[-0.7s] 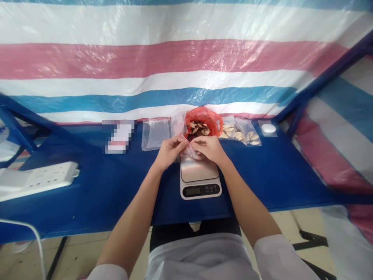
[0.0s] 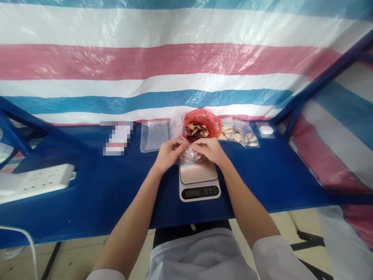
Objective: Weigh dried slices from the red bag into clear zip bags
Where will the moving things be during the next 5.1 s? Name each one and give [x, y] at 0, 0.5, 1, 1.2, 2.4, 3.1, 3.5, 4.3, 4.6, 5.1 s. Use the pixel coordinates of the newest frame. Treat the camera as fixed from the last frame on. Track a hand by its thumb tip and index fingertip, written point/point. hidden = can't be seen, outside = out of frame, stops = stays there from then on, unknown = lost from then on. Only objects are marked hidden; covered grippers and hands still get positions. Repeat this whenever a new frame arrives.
clear zip bag with dried slices: [190, 153] [189, 153] [188, 153] [189, 154] [185, 136] [187, 124] [179, 119] [190, 110] stops
left hand: [188, 144]/[186, 149] [185, 148]/[182, 151] [184, 143]/[181, 150] [185, 143]/[184, 150] [175, 140]/[168, 131] [183, 130]/[179, 130] [179, 117]/[168, 112] [190, 110]/[186, 101] [193, 108]/[193, 101] [194, 108]/[194, 103]
right hand: [191, 147]/[190, 149] [194, 142]/[194, 145] [193, 144]/[192, 146] [191, 146]/[189, 146] [196, 130]/[193, 133] [203, 109]/[199, 114] [201, 114]/[199, 113] [209, 110]/[208, 110] [207, 113]/[204, 117] [202, 119]/[201, 122]

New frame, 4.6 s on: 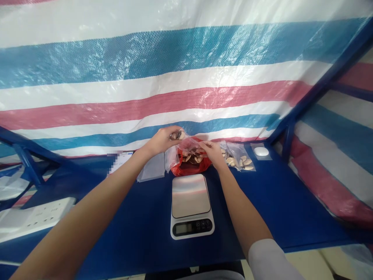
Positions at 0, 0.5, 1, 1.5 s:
left hand: [183, 141]/[184, 134] [184, 141]/[186, 135] [182, 136]/[181, 136] [180, 134]/[180, 133]

